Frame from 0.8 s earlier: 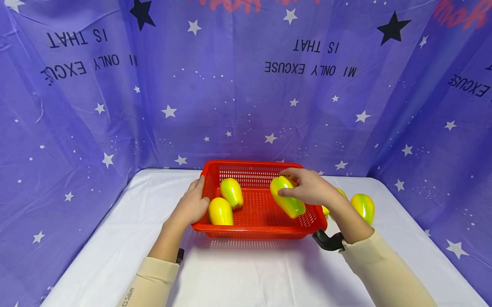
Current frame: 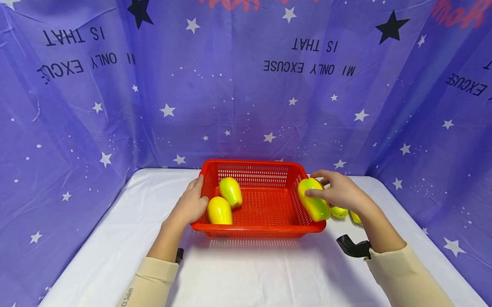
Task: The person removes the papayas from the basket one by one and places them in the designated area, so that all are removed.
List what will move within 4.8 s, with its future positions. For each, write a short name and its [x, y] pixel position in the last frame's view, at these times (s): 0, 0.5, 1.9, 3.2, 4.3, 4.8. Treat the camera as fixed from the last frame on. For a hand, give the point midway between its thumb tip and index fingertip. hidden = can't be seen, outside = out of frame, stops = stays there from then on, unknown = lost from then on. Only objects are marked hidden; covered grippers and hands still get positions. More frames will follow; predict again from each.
yellow-green papaya: [314, 199] [327, 202] [329, 227] [320, 236] stops
right hand: [306, 187] [321, 188] [328, 214] [325, 218] [273, 174] [248, 174]

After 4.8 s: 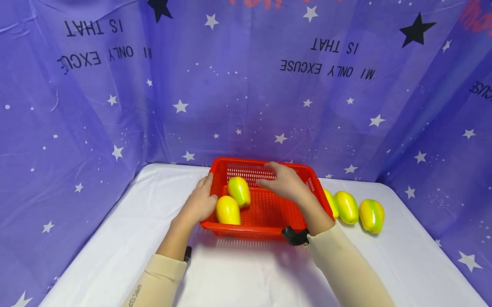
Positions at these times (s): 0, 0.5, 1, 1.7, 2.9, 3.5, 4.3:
yellow-green papaya: [239, 191] [239, 191] [239, 191] [239, 192] [240, 191] [251, 184] [269, 183]
right hand: [260, 175] [247, 175] [244, 175] [236, 178] [235, 184] [248, 177] [266, 174]

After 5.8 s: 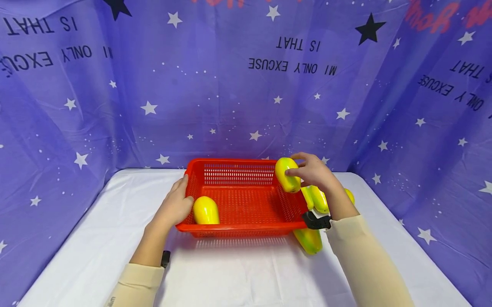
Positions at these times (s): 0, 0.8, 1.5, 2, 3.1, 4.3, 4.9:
yellow-green papaya: [288, 175] [309, 184] [329, 205] [334, 216] [330, 228] [324, 228] [324, 228]
right hand: [287, 166] [308, 175] [327, 196] [332, 207] [328, 219] [314, 195] [284, 182]

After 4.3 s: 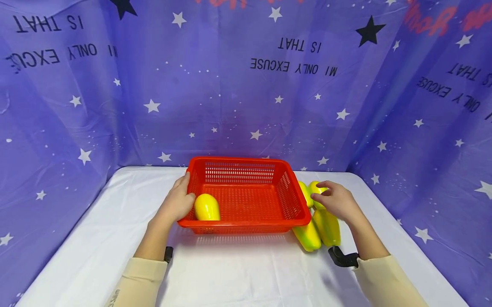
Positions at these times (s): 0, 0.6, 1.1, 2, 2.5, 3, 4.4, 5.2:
yellow-green papaya: [207, 208] [207, 208] [207, 208] [207, 208] [207, 208] [206, 208] [210, 206] [223, 202]
right hand: [313, 193] [284, 181] [264, 180] [222, 189] [211, 195] [200, 200] [204, 202] [217, 195]

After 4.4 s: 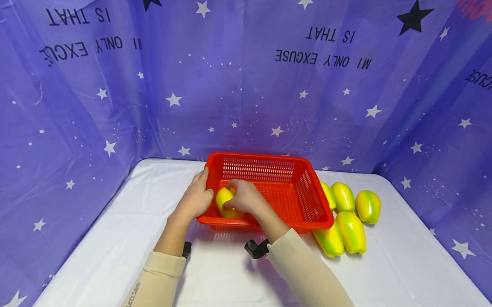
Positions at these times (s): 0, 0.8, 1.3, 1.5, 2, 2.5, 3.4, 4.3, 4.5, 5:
yellow-green papaya: [228, 203] [241, 199] [251, 197] [257, 196] [271, 191] [286, 190] [308, 188] [314, 187] [316, 186] [320, 185]
right hand: [223, 198] [236, 193] [246, 190] [252, 188] [267, 184] [283, 180] [306, 178] [313, 178] [315, 177] [319, 176]

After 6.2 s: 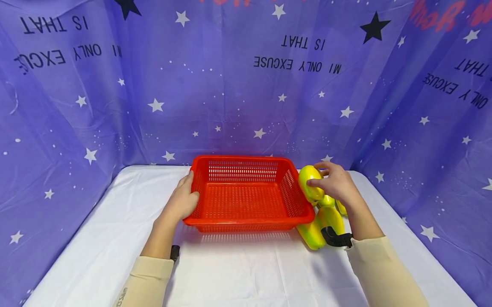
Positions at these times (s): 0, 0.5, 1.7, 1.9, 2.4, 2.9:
yellow-green papaya: [311, 184] [319, 186] [351, 204] [357, 210] [361, 220] [358, 227]
right hand: [310, 175] [319, 178] [354, 197] [359, 202] [363, 211] [360, 218]

